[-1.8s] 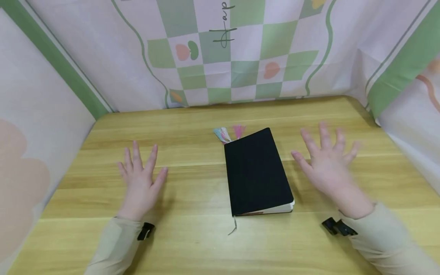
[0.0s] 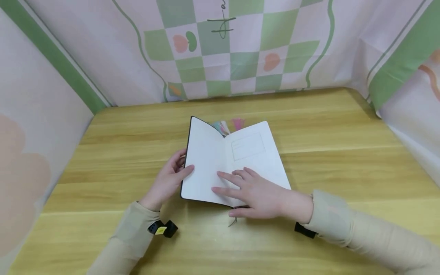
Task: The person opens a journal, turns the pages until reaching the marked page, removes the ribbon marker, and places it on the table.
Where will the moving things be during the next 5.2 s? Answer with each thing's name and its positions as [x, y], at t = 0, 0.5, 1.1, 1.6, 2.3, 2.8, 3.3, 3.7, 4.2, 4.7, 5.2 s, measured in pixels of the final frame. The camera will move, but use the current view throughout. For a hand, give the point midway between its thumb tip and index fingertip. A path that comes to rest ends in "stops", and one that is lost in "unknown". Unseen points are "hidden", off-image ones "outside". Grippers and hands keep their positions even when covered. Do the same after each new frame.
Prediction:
left hand: [202, 158] [194, 165] [201, 160] [200, 159] [195, 163] [194, 164] [190, 171] stops
right hand: [230, 202] [237, 200] [255, 140] [273, 133] [239, 142] [219, 184] [216, 192] [228, 167] [271, 136] [270, 148] [256, 136]

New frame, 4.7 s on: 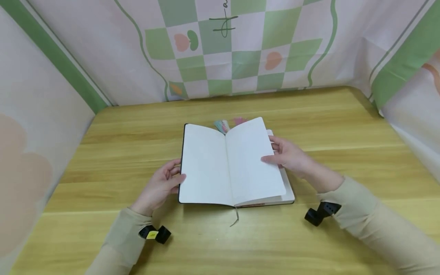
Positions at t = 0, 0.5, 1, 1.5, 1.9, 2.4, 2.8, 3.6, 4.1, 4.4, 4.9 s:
right hand: [272, 147] [258, 136] [223, 172] [217, 188] [224, 180] [269, 139] [264, 143] [270, 146] [274, 143] [263, 139] [231, 172]

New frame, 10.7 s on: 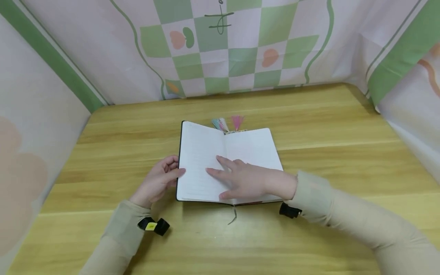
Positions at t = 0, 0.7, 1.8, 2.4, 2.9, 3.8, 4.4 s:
right hand: [223, 181] [262, 139] [266, 150] [265, 143] [241, 154] [221, 191] [223, 177]

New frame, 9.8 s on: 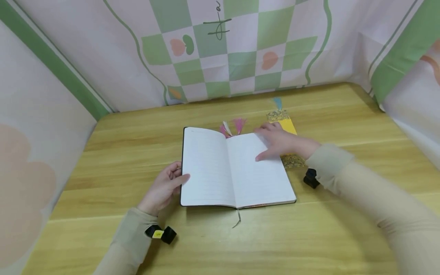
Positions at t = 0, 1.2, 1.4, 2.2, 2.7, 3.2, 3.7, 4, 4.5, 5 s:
right hand: [263, 144] [266, 148] [267, 147] [270, 138] [256, 139] [234, 176] [228, 182] unknown

